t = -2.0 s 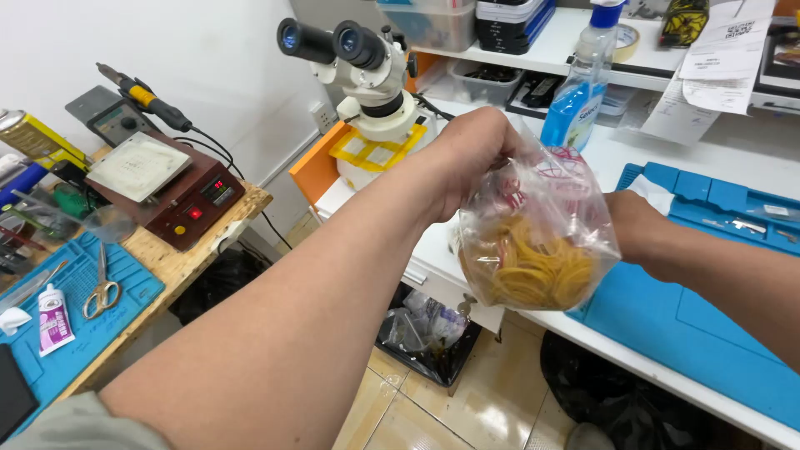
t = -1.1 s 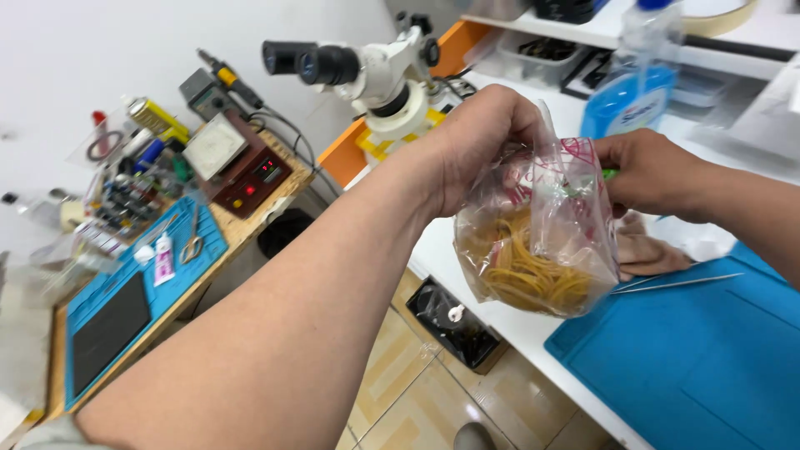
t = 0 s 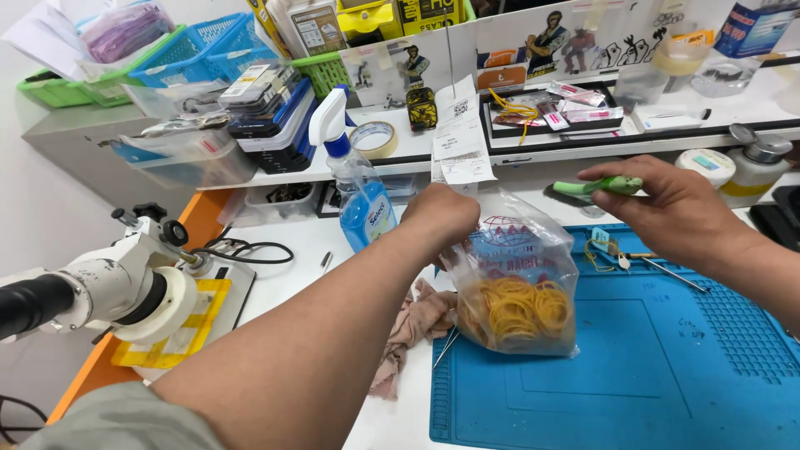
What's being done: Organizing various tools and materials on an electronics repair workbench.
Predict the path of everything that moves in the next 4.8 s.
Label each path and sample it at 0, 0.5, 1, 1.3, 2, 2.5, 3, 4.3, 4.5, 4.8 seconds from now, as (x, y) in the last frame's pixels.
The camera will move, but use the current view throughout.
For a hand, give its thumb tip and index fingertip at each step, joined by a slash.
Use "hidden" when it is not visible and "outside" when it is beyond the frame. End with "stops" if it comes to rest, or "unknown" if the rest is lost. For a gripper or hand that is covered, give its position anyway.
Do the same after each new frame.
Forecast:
clear plastic bag of yellow rubber bands: (515, 278) (520, 268) (528, 259) (525, 261) (522, 265) (523, 264) (518, 260) (523, 259) (521, 265) (534, 341)
green-handled paintbrush: (594, 189) (628, 173) (581, 165) (575, 163) (537, 171) (513, 178) (532, 183) (537, 175) (555, 223) (527, 259)
left hand: (462, 216)/(465, 232) (483, 202)/(489, 213) (500, 179)/(510, 186) (493, 183)/(502, 190) (489, 187)/(500, 193) (485, 187)/(498, 193) (480, 186)/(494, 192) (502, 197)/(505, 210) (498, 190)/(503, 221) (514, 218)/(519, 238)
right hand: (598, 202)/(582, 178) (623, 190)/(615, 168) (584, 174)/(578, 162) (577, 177)/(566, 163) (547, 189)/(533, 175) (533, 192)/(520, 181) (530, 197)/(532, 179) (570, 153)/(566, 152) (584, 203)/(576, 210) (563, 231)/(555, 241)

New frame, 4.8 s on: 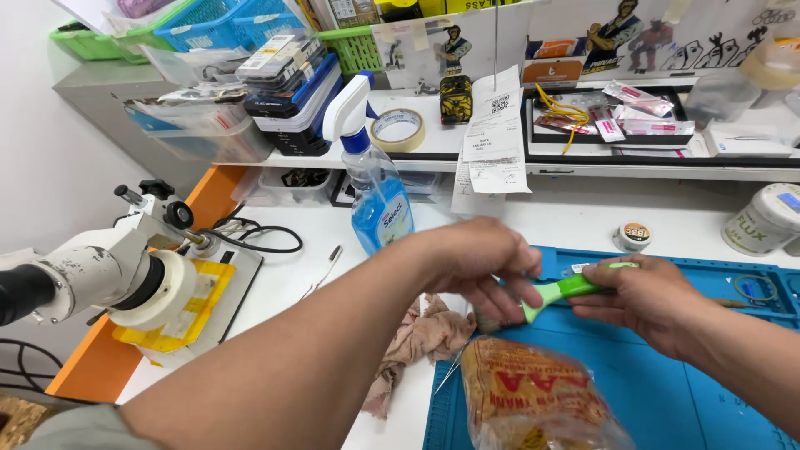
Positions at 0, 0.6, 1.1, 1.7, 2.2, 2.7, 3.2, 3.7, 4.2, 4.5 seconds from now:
clear plastic bag of yellow rubber bands: (538, 400) (541, 379) (529, 295) (518, 308) (547, 178) (562, 208) (539, 161) stops
green-handled paintbrush: (545, 295) (578, 317) stops
small syringe with black cap: hidden (777, 145) (777, 145) (777, 145) (777, 145) (777, 145) (777, 145) (768, 140) (770, 137) (746, 162)
left hand: (535, 255)/(538, 274) (534, 402)/(520, 376) (516, 191)/(513, 203) (528, 242)/(521, 235) (572, 92)/(565, 88) (627, 118)/(660, 79) (714, 174)/(706, 157) (753, 142)/(727, 130) (737, 125)/(731, 142) (716, 150)/(716, 165)
right hand: (592, 266)/(580, 275) (601, 292)/(618, 299) (584, 323)/(541, 268) (567, 300)/(545, 298) (597, 175)/(584, 172) (710, 212)/(695, 209) outside outside/(788, 150) outside/(798, 127) outside/(771, 151)

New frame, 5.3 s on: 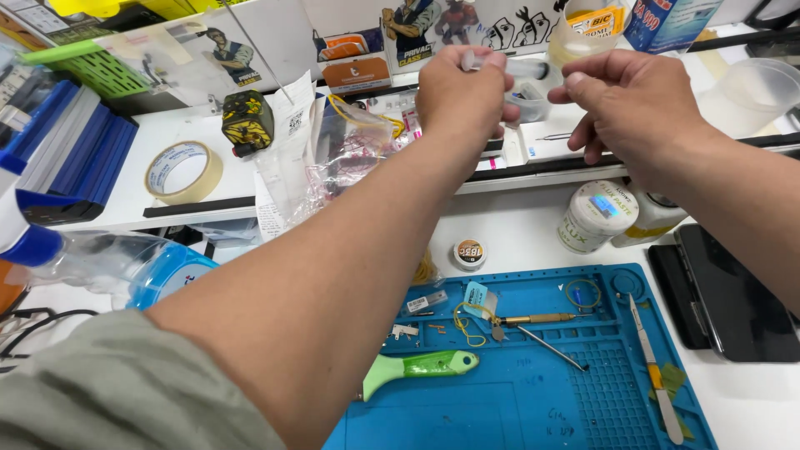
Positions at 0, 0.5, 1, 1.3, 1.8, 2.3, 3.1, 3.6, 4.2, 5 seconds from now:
small syringe with black cap: (512, 66) (498, 44) (556, 83) stops
white flux paste jar: (596, 216) (596, 216) (596, 216) (622, 212) (624, 211) (612, 215) (620, 195) (721, 87) stops
small solder paste tub with orange label: (469, 255) (469, 255) (469, 255) (469, 255) (469, 255) (469, 255) (542, 187) hidden hidden hidden
metal-capped dispenser bottle with yellow tape: (652, 215) (652, 215) (652, 215) (674, 203) stops
empty translucent plastic cup: (754, 98) (754, 98) (754, 98) (754, 98) (754, 98) (754, 98) (754, 98) (754, 98) (754, 98) outside
left hand: (501, 54)/(492, 56) (501, 66)/(467, 41) (576, 214)/(575, 194) (608, 237)/(594, 199) (624, 247)/(583, 193) (590, 256)/(558, 201) (571, 209)/(533, 156) (638, 135)/(626, 97) (641, 143)/(626, 93) (664, 138)/(632, 75)
right hand: (567, 81)/(558, 81) (626, 104)/(603, 96) (765, 174)/(758, 148) (642, 206)/(686, 161) (698, 184)/(728, 165) (709, 221)/(729, 173) (599, 218)/(644, 163) (693, 100)/(770, 29) (719, 108)/(754, 37) (765, 67)/outside

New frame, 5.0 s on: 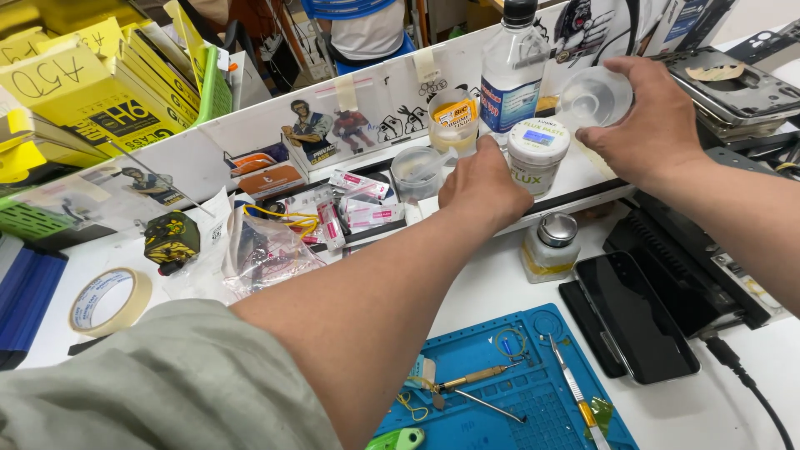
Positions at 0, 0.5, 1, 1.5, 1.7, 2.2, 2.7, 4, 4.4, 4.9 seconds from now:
empty translucent plastic cup: (592, 103) (610, 131) (589, 156) stops
white rectangular plastic box: hidden hidden hidden hidden hidden (617, 50) (559, 113) (355, 373) (489, 294) (550, 236)
left hand: (521, 200)/(488, 154) (517, 204)/(479, 158) (509, 210)/(478, 167) (491, 197)/(472, 154) (490, 194)/(474, 153) (484, 188)/(472, 149) (493, 63)/(515, 100) (411, 371)/(379, 292) (519, 296)/(472, 240) (568, 244)/(510, 195)
right hand: (581, 135)/(612, 63) (596, 135)/(636, 97) (609, 113)/(609, 86) (538, 121)/(518, 85) (556, 126)/(549, 86) (628, 66)/(606, 43) (625, 91)/(535, 132) (396, 335)/(420, 308) (503, 265)/(508, 246) (583, 212)/(544, 222)

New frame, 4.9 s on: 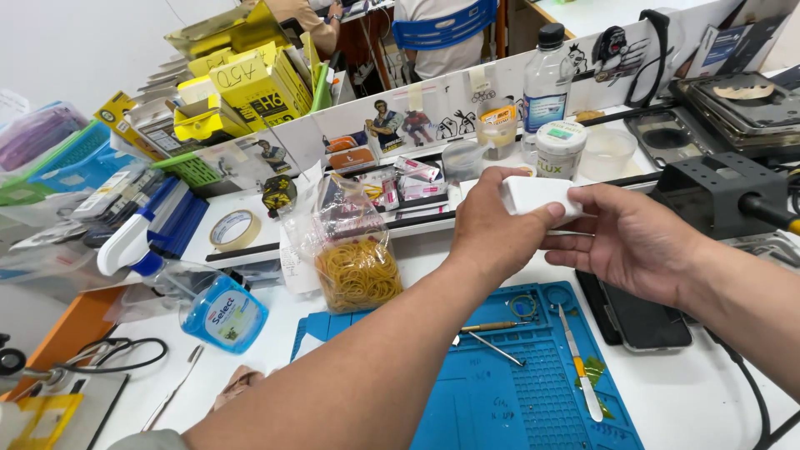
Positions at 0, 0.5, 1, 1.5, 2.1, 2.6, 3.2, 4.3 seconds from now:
white rectangular plastic box: (541, 199) (619, 128) (626, 120) (618, 126) stops
clear water bottle with blue label and black cap: (545, 87) (545, 87) (545, 87) (545, 87) (573, 89) stops
clear tub with orange BIC razor blade pack: (498, 130) (498, 130) (498, 130) (498, 130) (498, 130) (507, 135) (533, 143) (527, 143)
left hand: (558, 210)/(523, 175) (558, 158)/(562, 153) (530, 146)/(542, 140) (512, 160)/(525, 151) (501, 166)/(517, 155) (506, 154)/(483, 124) (541, 159)/(513, 129) (452, 184)/(462, 192)
right hand: (581, 191)/(553, 203) (644, 113)/(616, 136) (651, 102)/(667, 107) (625, 94)/(618, 69) (584, 97)/(585, 73) (626, 103)/(617, 69) (732, 101)/(705, 102) (618, 210)/(611, 210)

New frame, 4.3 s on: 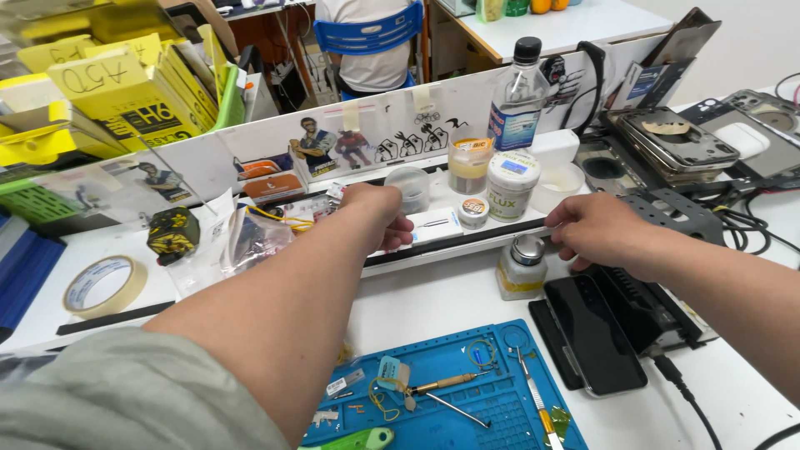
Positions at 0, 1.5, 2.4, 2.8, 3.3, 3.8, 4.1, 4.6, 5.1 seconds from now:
white flux paste jar: (511, 185) (511, 185) (511, 185) (502, 176) (494, 168) (524, 166) (513, 181) stops
metal-capped dispenser bottle with yellow tape: (521, 267) (535, 272) (572, 131) (647, 129) (614, 141) (605, 128) (588, 141) (614, 143) (643, 141)
left hand: (391, 207)/(402, 216) (419, 228)/(405, 215) (431, 208)/(412, 188) (539, 189)/(549, 172) (562, 204)/(570, 184) (531, 199)/(548, 190) (502, 203)/(519, 198) (463, 249)/(476, 249) (575, 213)/(562, 182)
right hand: (560, 231)/(551, 229) (540, 251)/(564, 256) (575, 114)/(609, 135) (647, 119)/(685, 139) (607, 131)/(650, 131) (600, 94)/(639, 102) (586, 101)/(626, 110) (617, 127)/(668, 143) (637, 126)/(672, 120)

